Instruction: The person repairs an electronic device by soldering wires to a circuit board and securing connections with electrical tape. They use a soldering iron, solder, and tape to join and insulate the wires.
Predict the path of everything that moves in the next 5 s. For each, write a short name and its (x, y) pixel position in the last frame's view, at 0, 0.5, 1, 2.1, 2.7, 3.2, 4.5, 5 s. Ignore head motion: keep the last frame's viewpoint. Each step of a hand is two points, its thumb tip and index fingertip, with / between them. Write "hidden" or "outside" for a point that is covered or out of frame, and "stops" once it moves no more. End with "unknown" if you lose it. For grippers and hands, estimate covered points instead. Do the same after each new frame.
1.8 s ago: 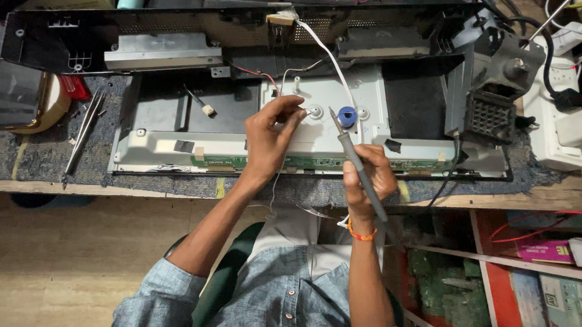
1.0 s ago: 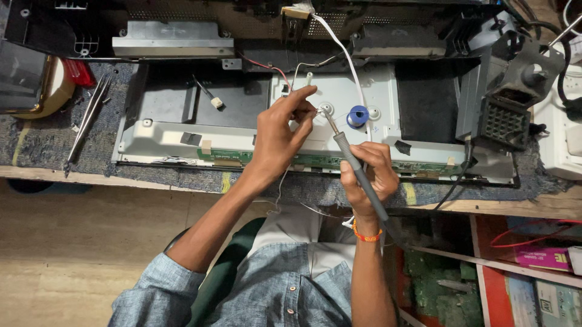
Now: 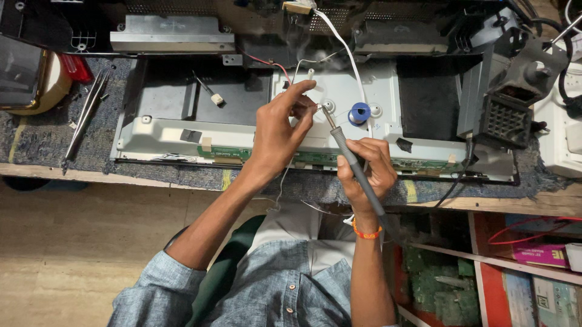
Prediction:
grey soldering iron: (354, 163) (353, 164) (353, 165) (356, 165) (355, 165) (355, 165) outside outside
thin red and white wire: (313, 106) (313, 107) (313, 107) (315, 107) (316, 106) (313, 107) (290, 126) (290, 126)
left hand: (312, 111)/(313, 81) (311, 113)/(311, 84) (312, 113)/(312, 84) (313, 112)/(315, 85) (313, 111)/(315, 84) (310, 111)/(311, 85) (251, 172)/(251, 156) (276, 205)/(276, 198)
right hand: (340, 156)/(348, 142) (340, 157)/(348, 142) (339, 158)/(346, 144) (343, 158)/(352, 142) (341, 158)/(350, 142) (341, 158)/(349, 144) outside (562, 51)/(562, 57)

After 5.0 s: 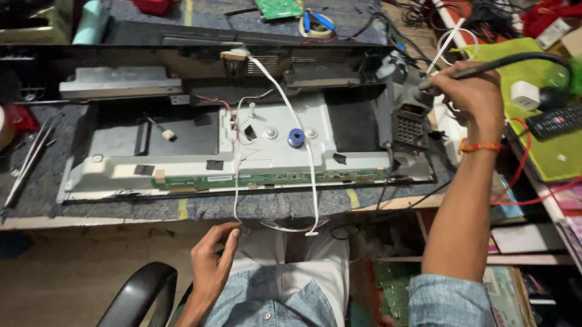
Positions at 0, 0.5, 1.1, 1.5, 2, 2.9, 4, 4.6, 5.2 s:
grey soldering iron: (449, 76) (454, 74) (447, 77) (441, 80) (432, 83) stops
roll of pale translucent tape: (316, 29) (316, 29) (316, 29) (316, 29) (316, 29) outside (316, 233) (309, 232) (299, 220)
left hand: (235, 232)/(236, 226) (210, 226)/(207, 230) (185, 216)/(152, 218) (222, 214)/(203, 204) (245, 232)/(234, 217) (250, 215)/(239, 210) (299, 239)/(300, 245) (295, 233)/(281, 216) (280, 230)/(276, 224)
right hand: (436, 78)/(438, 82) (445, 75)/(450, 87) (411, 104)/(419, 109) (366, 89)/(368, 89) outside outside (343, 219)/(337, 223) (305, 252)/(313, 229) (283, 247)/(288, 230)

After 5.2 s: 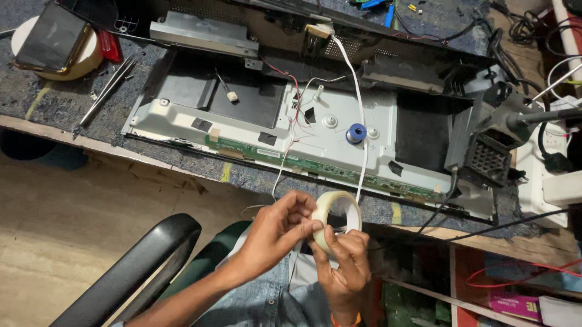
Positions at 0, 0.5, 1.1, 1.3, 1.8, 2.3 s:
roll of pale translucent tape: (337, 221) (333, 217) (330, 240) (329, 279) (315, 270) (302, 263)
left hand: (316, 224)/(313, 217) (310, 217)/(306, 209) (307, 241)/(300, 228) (303, 272)/(296, 261) (297, 282)/(298, 265) (303, 286)/(312, 241)
right hand: (312, 241)/(324, 227) (308, 239)/(321, 226) (307, 265)/(317, 247) (308, 289)/(322, 263) (297, 277)/(301, 260) (310, 244)/(316, 234)

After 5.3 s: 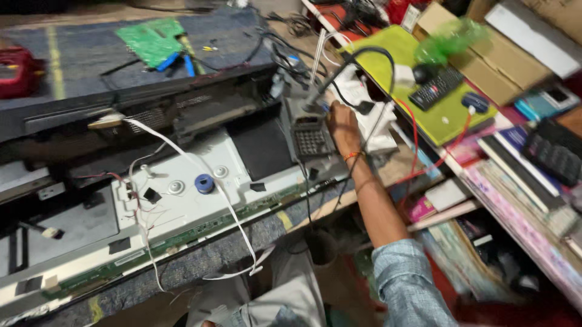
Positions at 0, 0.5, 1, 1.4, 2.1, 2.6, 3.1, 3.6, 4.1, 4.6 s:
roll of pale translucent tape: hidden outside outside outside outside outside outside (248, 133) (242, 139) (242, 139)
dark wire cutter with blue grips: hidden (398, 205) outside outside outside outside outside (227, 146) (234, 135) (234, 135)
strip of translucent ribbed tape: hidden hidden (236, 312) (234, 317) (240, 323) (237, 320) (191, 313) (216, 290) (186, 279) (242, 278)
right hand: (333, 106)/(337, 103) (414, 222)/(408, 214) outside outside outside outside outside (231, 150)/(230, 132) (232, 182)/(229, 170) (256, 279)/(256, 273)

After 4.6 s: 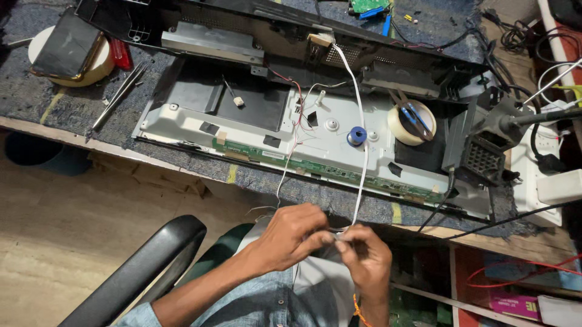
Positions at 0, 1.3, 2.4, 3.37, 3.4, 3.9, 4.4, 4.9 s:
thin red and white wire: (296, 139) (274, 112) (288, 122) (272, 128) (272, 128) (262, 131) (260, 123) (248, 113)
strip of translucent ribbed tape: (335, 235) (280, 154) (294, 139) (315, 138) (320, 139) (335, 175) (316, 192) (301, 162)
left hand: (330, 236)/(316, 230) (265, 110)/(272, 113) (287, 117)/(285, 122) (294, 150)/(290, 135) (294, 153)/(290, 138) (261, 142)/(261, 133) (256, 127)/(261, 136) (254, 122)/(255, 124)
right hand: (338, 245)/(341, 240) (298, 149)/(294, 141) (307, 135)/(311, 134) (317, 142)/(316, 140) (321, 143)/(321, 141) (339, 189)/(343, 182) (323, 202)/(323, 195) (300, 174)/(305, 165)

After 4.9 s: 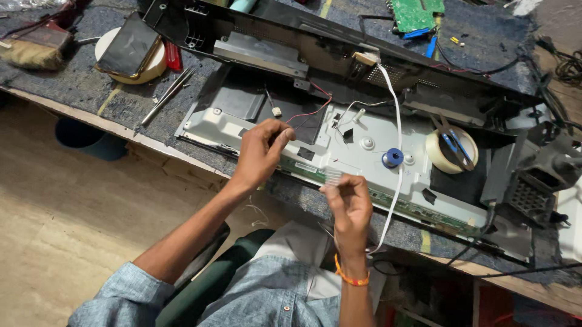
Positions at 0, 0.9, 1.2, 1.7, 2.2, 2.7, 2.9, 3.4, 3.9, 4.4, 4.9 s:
thin red and white wire: (286, 124) (285, 133) (285, 132) (284, 129) (289, 116) (290, 116) (289, 117) (286, 107) (282, 100) (283, 100) (282, 90)
strip of translucent ribbed tape: (332, 178) (294, 143) (293, 142) (294, 143) (299, 130) (293, 124) (292, 124) (290, 121) (302, 122) (294, 115) (291, 111)
left hand: (290, 134)/(291, 136) (280, 135)/(286, 144) (283, 132)/(284, 146) (286, 136)/(286, 140) (293, 128)/(291, 133) (288, 124)/(287, 130) (287, 121)/(285, 128) (285, 123)/(284, 116) (286, 138)/(295, 120) (289, 127)/(283, 116) (279, 114)/(279, 105)
right hand: (330, 189)/(336, 181) (298, 141)/(294, 150) (296, 141)/(293, 149) (298, 142)/(295, 143) (306, 135)/(308, 125) (296, 128)/(296, 120) (294, 128)/(294, 121) (294, 124)/(296, 117) (303, 125)/(308, 115) (302, 129)/(301, 121) (300, 139)/(300, 132)

